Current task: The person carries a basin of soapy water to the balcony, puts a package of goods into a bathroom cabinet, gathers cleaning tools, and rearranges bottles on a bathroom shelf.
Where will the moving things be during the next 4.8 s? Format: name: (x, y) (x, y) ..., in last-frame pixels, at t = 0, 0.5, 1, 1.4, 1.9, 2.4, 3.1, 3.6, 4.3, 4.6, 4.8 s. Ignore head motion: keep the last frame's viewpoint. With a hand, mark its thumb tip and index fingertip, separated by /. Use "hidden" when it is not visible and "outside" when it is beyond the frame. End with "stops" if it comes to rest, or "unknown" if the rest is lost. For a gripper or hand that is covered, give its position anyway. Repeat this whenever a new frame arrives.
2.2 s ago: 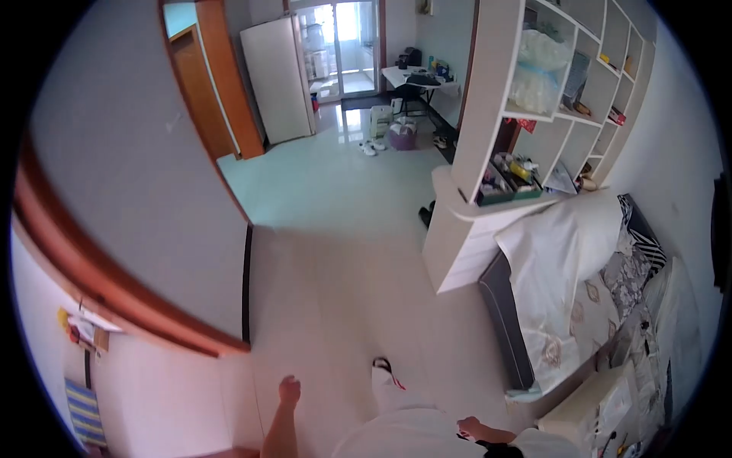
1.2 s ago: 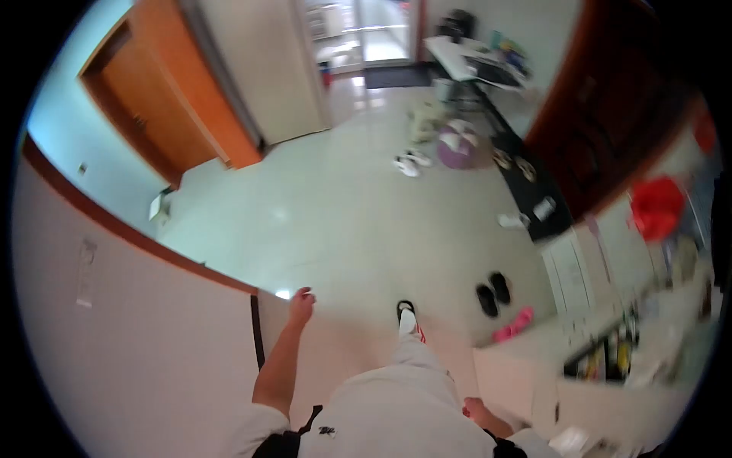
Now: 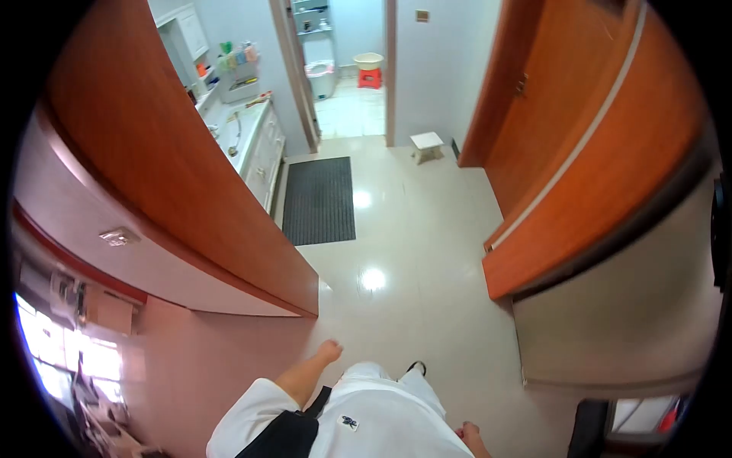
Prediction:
left hand: (340, 348)/(338, 347) (347, 292)/(346, 299) (337, 168)/(333, 173) (338, 168)/(339, 174) (303, 95)/(300, 100) (280, 36)/(276, 35) (268, 4)/outside (278, 81)/(274, 83) (314, 87)/(312, 91) (318, 83)/(317, 86) (318, 76)/(317, 79)
right hand: (463, 424)/(460, 426) (483, 244)/(481, 246) (451, 176)/(452, 180) (393, 99)/(394, 101) (364, 81)/(367, 84) (342, 85)/(344, 86) (308, 100)/(309, 102) (335, 87)/(336, 90) (364, 70)/(364, 71) (371, 68)/(371, 69) (372, 62)/(372, 65)

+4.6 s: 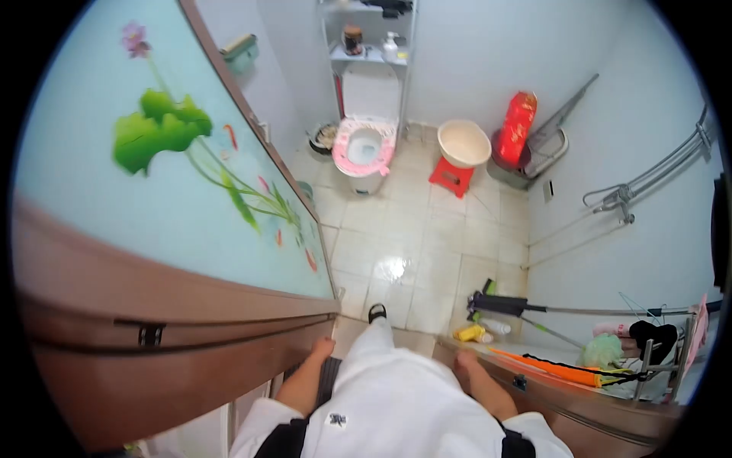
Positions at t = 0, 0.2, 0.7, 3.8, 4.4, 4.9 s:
frosted glass door with lotus pattern: (189, 172) (189, 172) (189, 172) (334, 269) (350, 421) outside
toilet seat with pink cover: (365, 145) (365, 145) (365, 145) (367, 88) stops
left hand: (334, 342)/(331, 341) (339, 306)/(337, 306) (333, 245)/(328, 246) (471, 198)/(475, 211) (497, 285)/(487, 286) (491, 339)/(493, 340)
right hand: (457, 354)/(457, 356) (469, 333)/(466, 335) (479, 266)/(478, 270) (382, 76)/(385, 82) (379, 116)/(381, 117) (328, 157)/(331, 156)

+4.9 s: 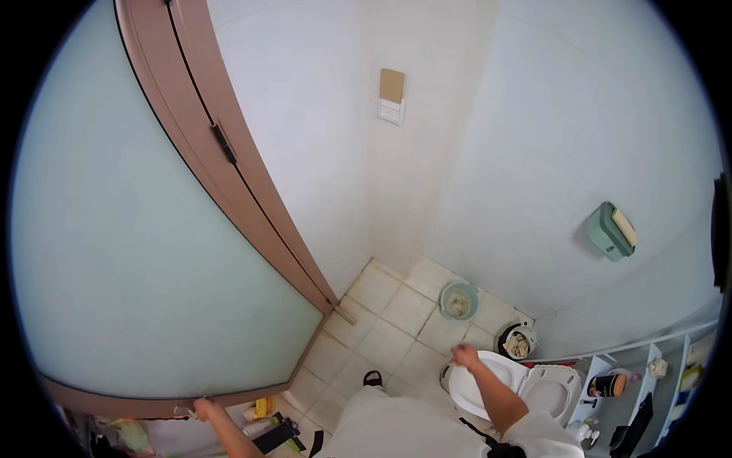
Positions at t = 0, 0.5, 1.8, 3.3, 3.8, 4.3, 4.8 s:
frosted glass door with lotus pattern: (143, 252) (137, 257) (165, 274) (143, 284) (285, 315) (383, 283) (417, 297)
left hand: (198, 400)/(200, 402) (180, 374)/(183, 372) (371, 438)/(376, 441) outside outside outside (277, 424)/(278, 425)
right hand: (452, 350)/(454, 354) (409, 105)/(409, 85) (319, 292)/(309, 285) (236, 454)/(237, 444) (337, 457)/(332, 447) (454, 399)/(447, 404) (434, 385)/(426, 387)

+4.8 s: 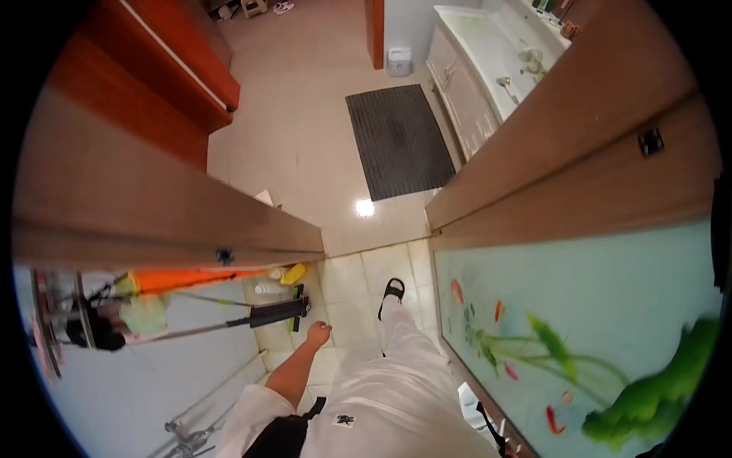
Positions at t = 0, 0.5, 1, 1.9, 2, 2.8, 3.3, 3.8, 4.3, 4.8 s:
left hand: (329, 328)/(325, 326) (330, 198)/(324, 203) (340, 45)/(337, 48) outside/(284, 0) outside outside outside outside outside outside
right hand: (523, 408)/(515, 405) (506, 222)/(499, 225) (448, 94)/(444, 96) outside outside outside outside outside outside outside

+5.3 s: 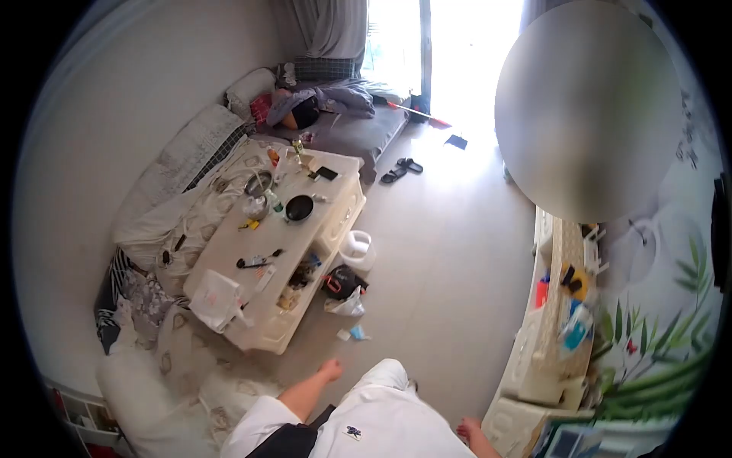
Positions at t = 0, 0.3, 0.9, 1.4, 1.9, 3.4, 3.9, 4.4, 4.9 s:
long pink strap: hidden hidden hidden hidden hidden (542, 69) (531, 61) (527, 46) (544, 60)
left hand: (343, 367)/(339, 365) (365, 319)/(363, 323) (450, 149)/(446, 150) (458, 119)/(457, 123) (468, 77)/(466, 78) (479, 58)/(478, 59) (529, 43)/(528, 38) (514, 28)/(514, 32) (541, 72)/(540, 74)
right hand: (461, 417)/(460, 420) (518, 289)/(518, 292) (532, 202)/(531, 204) (519, 109)/(520, 110) (508, 84)/(508, 86) (511, 80)/(511, 81) (518, 65)/(518, 68) (525, 76)/(524, 77) (543, 101)/(541, 102)

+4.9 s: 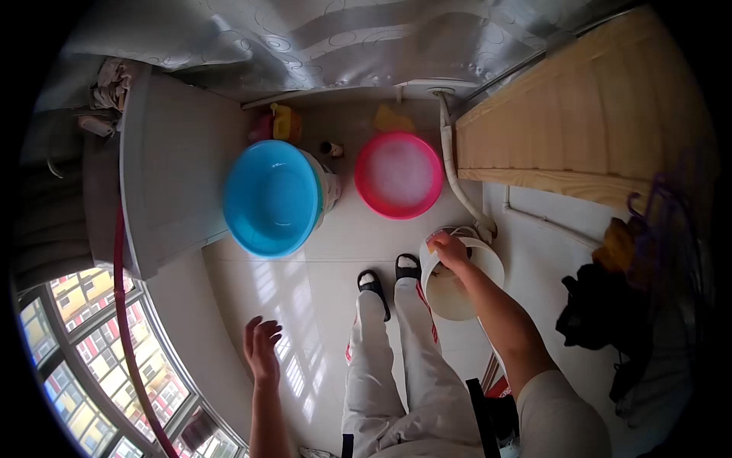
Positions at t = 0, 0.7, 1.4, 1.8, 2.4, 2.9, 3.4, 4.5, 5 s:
pink plastic basin: (398, 174) (397, 174) (411, 231) (453, 417) outside outside (616, 445) hidden hidden
left hand: (258, 328)/(262, 318) (372, 195)/(370, 189) (345, 292)/(344, 266) outside/(379, 442) outside outside (623, 450)/(625, 442) unknown
right hand: (434, 241)/(437, 243) (427, 193)/(426, 188) (475, 297)/(473, 283) outside/(475, 450) outside outside outside unknown

